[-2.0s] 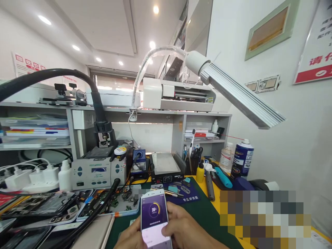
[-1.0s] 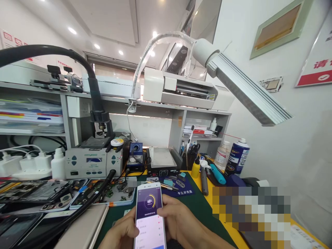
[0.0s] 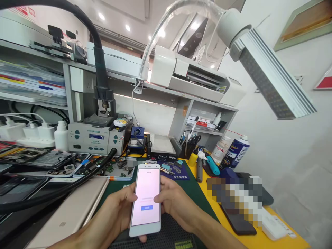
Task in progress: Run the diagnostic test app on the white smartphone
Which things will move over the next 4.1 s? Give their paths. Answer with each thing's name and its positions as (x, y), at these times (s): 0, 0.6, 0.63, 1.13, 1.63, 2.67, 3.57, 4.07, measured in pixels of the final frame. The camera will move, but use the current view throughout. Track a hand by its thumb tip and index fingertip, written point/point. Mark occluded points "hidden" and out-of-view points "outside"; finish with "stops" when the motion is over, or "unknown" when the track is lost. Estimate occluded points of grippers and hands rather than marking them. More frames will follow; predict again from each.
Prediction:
left hand: (141, 194)/(154, 182) (142, 193)/(154, 181) (142, 193)/(154, 182) (141, 190)/(155, 179) (138, 186)/(153, 178) (138, 192)/(152, 179) (137, 189)/(148, 173) (137, 188)/(151, 174)
right hand: (155, 202)/(145, 182) (155, 205)/(145, 182) (154, 207)/(145, 182) (153, 204)/(146, 179) (163, 174)/(158, 166) (164, 191)/(152, 187) (159, 205)/(149, 207) (155, 204)/(144, 187)

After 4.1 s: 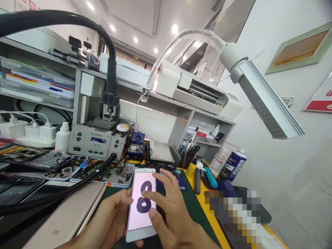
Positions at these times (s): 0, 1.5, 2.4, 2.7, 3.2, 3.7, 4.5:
left hand: (137, 196)/(150, 183) (138, 199)/(146, 180) (139, 203)/(147, 181) (139, 204)/(148, 181) (137, 204)/(151, 191) (137, 202)/(150, 187) (138, 200)/(151, 193)
right hand: (154, 214)/(144, 195) (159, 210)/(147, 202) (149, 212)/(137, 199) (154, 200)/(142, 186) (163, 190)/(152, 179) (168, 189)/(156, 180) (170, 193)/(157, 186)

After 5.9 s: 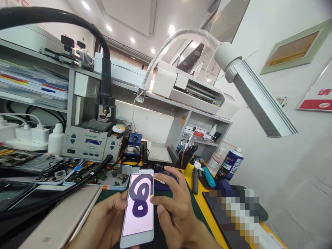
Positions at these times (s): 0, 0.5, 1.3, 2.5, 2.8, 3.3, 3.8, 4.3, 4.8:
white smartphone: (140, 206) (140, 206) (140, 205) (144, 201) (142, 199) (142, 201) stops
left hand: (132, 202)/(146, 189) (133, 200)/(147, 187) (133, 200)/(147, 186) (132, 199)/(150, 190) (132, 202)/(146, 193) (135, 230)/(154, 200) (135, 231)/(153, 198) (135, 231)/(154, 203) (134, 227)/(152, 202)
right hand: (164, 210)/(153, 204) (163, 213)/(151, 206) (167, 207)/(151, 204) (147, 248)/(138, 191) (147, 239)/(139, 188) (145, 228)/(139, 192) (146, 236)/(139, 193) (146, 237)/(140, 194) (147, 240)/(139, 193)

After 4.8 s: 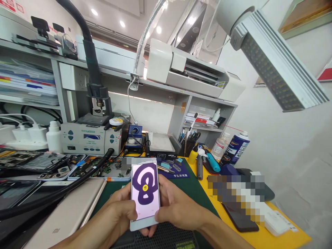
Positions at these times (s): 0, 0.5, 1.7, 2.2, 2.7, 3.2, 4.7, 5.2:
white smartphone: (145, 192) (145, 193) (147, 195) (146, 194) (146, 195) (147, 195) (161, 179) (162, 181)
left hand: (139, 216)/(156, 191) (139, 216)/(156, 190) (136, 202)/(154, 194) (138, 200)/(156, 193) stops
right hand: (153, 228)/(142, 184) (154, 226)/(140, 183) (151, 190)/(143, 183) (152, 180)/(145, 185) (153, 179)/(144, 184) (156, 186)/(142, 185) (165, 167)/(152, 172) (165, 167)/(154, 175)

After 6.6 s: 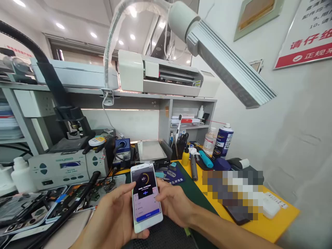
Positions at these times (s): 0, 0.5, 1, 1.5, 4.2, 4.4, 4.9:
white smartphone: (146, 196) (139, 194) (145, 194) (143, 193) (146, 198) stops
left hand: (139, 183)/(153, 184) (135, 179)/(147, 187) (136, 184)/(149, 182) (134, 180)/(152, 180) (142, 190)/(154, 188) (139, 185)/(152, 184) (138, 185)/(150, 181)
right hand: (158, 199)/(144, 187) (149, 197)/(141, 186) (152, 201)/(142, 187) (148, 219)/(140, 187) (158, 197)/(140, 189) (155, 204)/(140, 189) (149, 206)/(138, 190)

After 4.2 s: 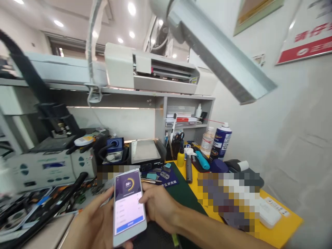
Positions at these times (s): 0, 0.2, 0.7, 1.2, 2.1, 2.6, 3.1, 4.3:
left hand: (125, 196)/(139, 193) (121, 191)/(138, 189) (121, 191)/(137, 185) (119, 191)/(137, 185) (121, 191)/(137, 185) (120, 191)/(137, 186) (120, 192)/(137, 185) (121, 190)/(138, 186)
right hand: (141, 204)/(124, 194) (137, 212)/(124, 194) (132, 214)/(121, 196) (131, 203)/(122, 193) (130, 196)/(122, 194) (132, 193)/(123, 191) (130, 200)/(122, 192) (134, 189)/(123, 193)

